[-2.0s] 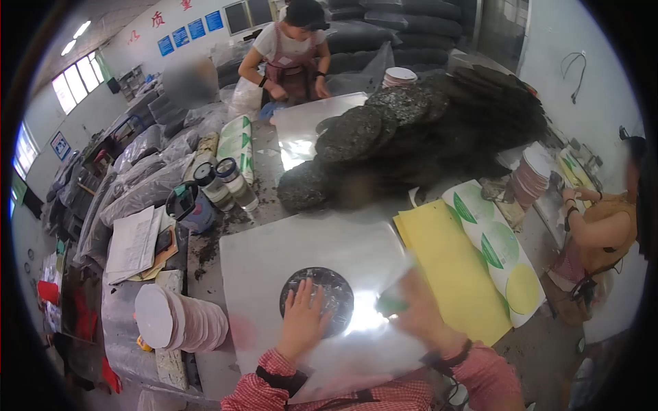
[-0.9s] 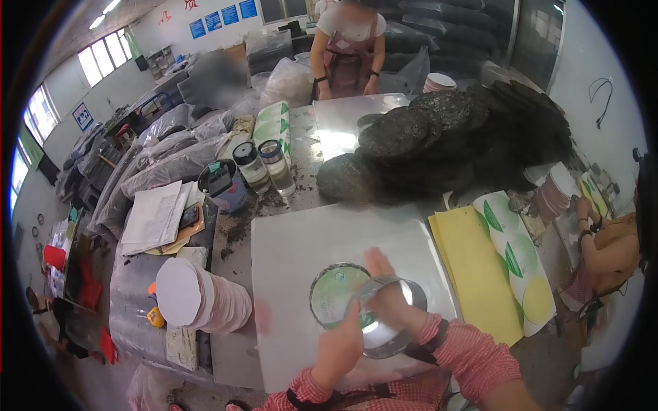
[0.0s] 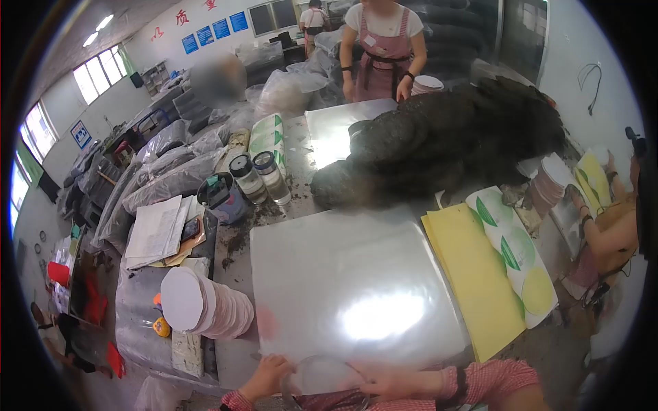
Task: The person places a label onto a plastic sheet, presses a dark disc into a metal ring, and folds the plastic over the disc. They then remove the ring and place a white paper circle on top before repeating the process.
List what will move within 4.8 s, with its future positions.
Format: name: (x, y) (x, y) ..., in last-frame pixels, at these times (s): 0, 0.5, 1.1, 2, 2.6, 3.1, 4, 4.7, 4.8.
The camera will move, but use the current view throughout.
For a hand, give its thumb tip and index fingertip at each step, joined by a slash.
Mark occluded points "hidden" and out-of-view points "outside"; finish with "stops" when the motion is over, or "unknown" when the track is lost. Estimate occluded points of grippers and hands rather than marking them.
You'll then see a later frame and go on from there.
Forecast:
metal ring: (327, 382) (344, 292) stops
clear plastic sheet: (355, 298) (345, 296) (344, 294) (344, 294) (344, 294) (347, 299) (341, 277) (345, 290) (347, 291)
left hand: (299, 383)/(295, 376) (300, 376)/(304, 371) (200, 317)/(194, 304) (336, 302)/(326, 268) (341, 307)/(333, 281) (345, 381)/(340, 367) (316, 290)/(304, 271) (343, 297)/(339, 278) (349, 293)/(332, 269)
right hand: (364, 397)/(359, 384) (358, 332)/(362, 315) (391, 190)/(382, 168) (354, 313)/(346, 265) (344, 311)/(345, 287) (382, 395)/(377, 389) (323, 304)/(329, 299) (343, 294)/(343, 289) (351, 295)/(349, 290)

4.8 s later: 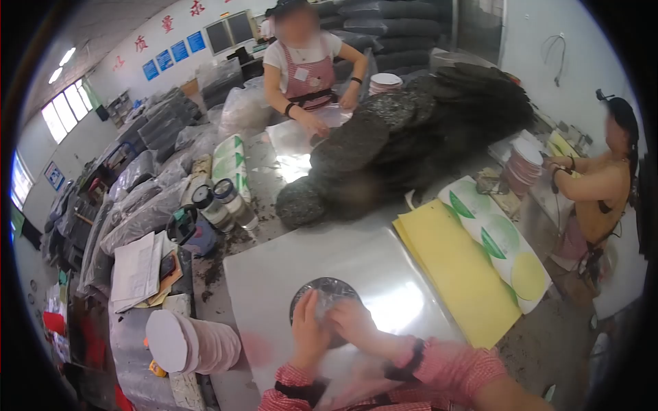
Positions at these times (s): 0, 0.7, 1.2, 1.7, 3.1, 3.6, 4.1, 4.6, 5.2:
metal ring: (326, 312) (326, 312) (326, 312) (326, 312) (369, 330) (382, 316) (360, 324) (340, 353) (324, 312)
dark seaweed disc: (326, 311) (326, 311) (326, 311) (326, 311) (326, 311) (303, 325) hidden hidden hidden
round green label: (500, 240) (505, 234) (503, 237) (368, 294) (320, 312) hidden hidden hidden hidden
clear plastic sheet: (326, 310) (324, 310) (324, 310) (324, 310) (324, 310) (303, 325) hidden hidden hidden
clear plastic sheet: hidden hidden hidden hidden hidden hidden (327, 323) (313, 327) (305, 329)
left hand: (327, 314)/(306, 293) (348, 327)/(326, 297) (348, 325)/(326, 296) (344, 320)/(330, 296) (328, 372)/(321, 350) (272, 338)/(273, 332) outside (286, 400)/(284, 397) (289, 410)/(284, 407)
right hand: (329, 316)/(327, 311) (494, 250)/(496, 245) (496, 249)/(497, 246) (377, 319)/(382, 284) (398, 304)/(395, 296) (413, 302)/(413, 294) (385, 358)/(382, 327) (369, 375)/(374, 362) (353, 341)/(354, 325)

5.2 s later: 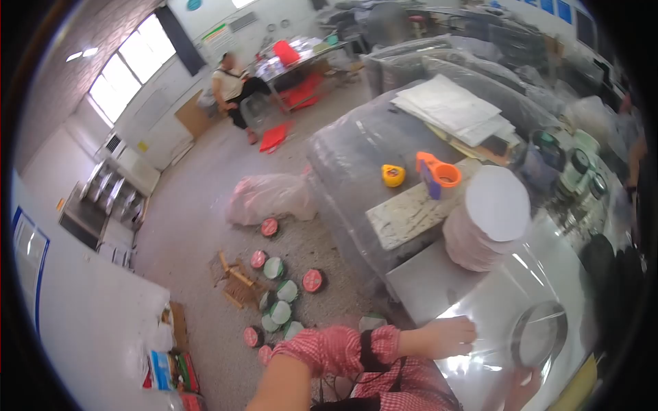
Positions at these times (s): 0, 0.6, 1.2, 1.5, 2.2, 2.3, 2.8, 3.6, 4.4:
clear plastic sheet: (519, 324) (522, 336) (522, 336) (522, 336) (522, 336) (522, 336) (522, 336) (527, 338) (542, 331)
white paper circle: (498, 203) (498, 203) (506, 203) (574, 287) hidden hidden hidden hidden hidden
left hand: (459, 354)/(462, 349) (518, 280)/(534, 260) (492, 232)/(499, 221) (547, 312)/(557, 312) (529, 346)/(564, 307) (517, 344)/(556, 307) (517, 349)/(544, 324) (520, 369)/(548, 326) (548, 341)/(568, 311)
right hand: (513, 371)/(526, 365) outside/(517, 402) unknown

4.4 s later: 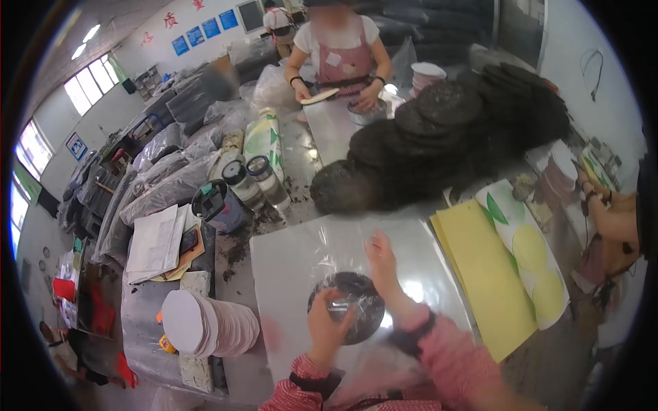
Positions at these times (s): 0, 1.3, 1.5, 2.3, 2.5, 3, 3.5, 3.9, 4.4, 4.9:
round green label: (505, 207) (452, 235) (478, 221) (574, 177) (495, 236) (352, 376) (395, 378) (405, 380) (442, 365) (423, 341)
label backing sheet: (524, 250) (494, 259) (514, 263) (521, 253) stops
torn yellow backing strip: hidden hidden (482, 232) (569, 182) (486, 253) (431, 386) (434, 379) (441, 378) (417, 377) (400, 376)
left hand: (352, 308)/(328, 282) (359, 315)/(346, 290) stops
right hand: (362, 254)/(363, 240) (457, 252)/(457, 251) (497, 226)/(497, 228) (595, 192)/(591, 191) (545, 217)/(534, 215) (442, 318)/(423, 324) outside/(476, 385) outside outside (375, 387)/(363, 369)

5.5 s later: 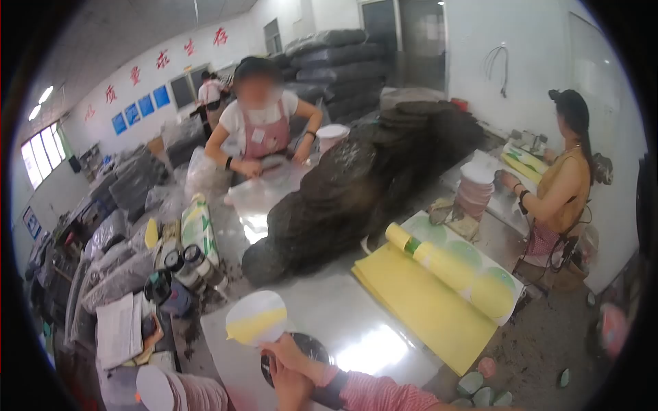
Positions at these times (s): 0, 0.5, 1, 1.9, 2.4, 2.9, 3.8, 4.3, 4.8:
metal ring: (295, 363) (295, 363) (295, 363) (295, 363) (295, 363) (295, 363) (295, 363) (295, 363) (337, 370)
round green label: (256, 319) (256, 323) (259, 329) (259, 340) (236, 357) (250, 338) (296, 365) (292, 365) (288, 367)
torn yellow backing strip: (255, 325) (253, 329) (257, 335) (255, 337) (221, 345) hidden hidden hidden hidden
left hand: (317, 368)/(296, 347) (236, 369)/(223, 356) (241, 357)/(239, 352) (239, 353)/(234, 346) (201, 341)/(205, 346) (379, 318)/(366, 294) (317, 374)/(301, 354) (264, 381)/(252, 365) (305, 392)/(293, 371)
right hand: (259, 341)/(256, 331) (259, 344)/(255, 334) (256, 354)/(251, 347) (257, 355)/(253, 344) (257, 358)/(251, 354) (258, 344)/(252, 342) (322, 379)/(304, 371) (287, 387)/(265, 362) (297, 370)/(287, 352)

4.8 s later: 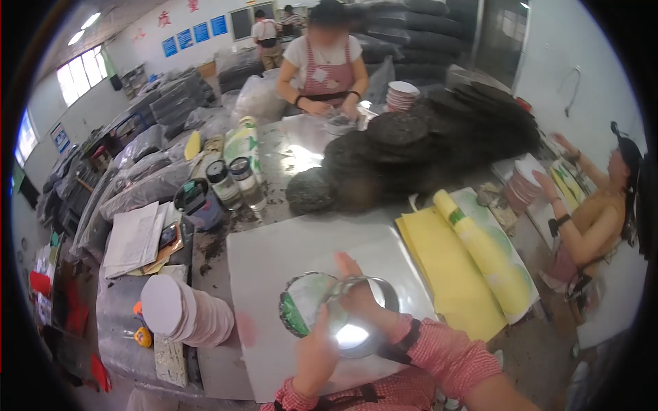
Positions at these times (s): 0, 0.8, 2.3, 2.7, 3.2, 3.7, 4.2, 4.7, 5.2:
metal ring: (362, 316) (337, 315) (318, 378) (318, 292) stops
dark seaweed disc: hidden (398, 129) (398, 129) (398, 129) (398, 129) (384, 155) (313, 290) (317, 290) (313, 294)
clear plastic sheet: hidden (349, 296) (331, 303) (325, 300) stops
white paper circle: (161, 305) (161, 305) (161, 305) (161, 305) (162, 302) (314, 287) hidden hidden hidden
left hand: (328, 332)/(325, 306) (317, 344)/(311, 330) (270, 381)/(274, 376) (270, 371)/(270, 364) (182, 322)/(172, 306) (316, 311)/(318, 300) (312, 304)/(299, 272) (317, 308)/(306, 272) (285, 365)/(274, 351)
right hand: (321, 307)/(316, 287) (458, 269)/(476, 250) (353, 388)/(354, 375) (342, 344)/(344, 324) (412, 193)/(405, 180) (399, 180)/(394, 163) (324, 313)/(319, 270) (324, 290)/(324, 275) (384, 353)/(383, 337)

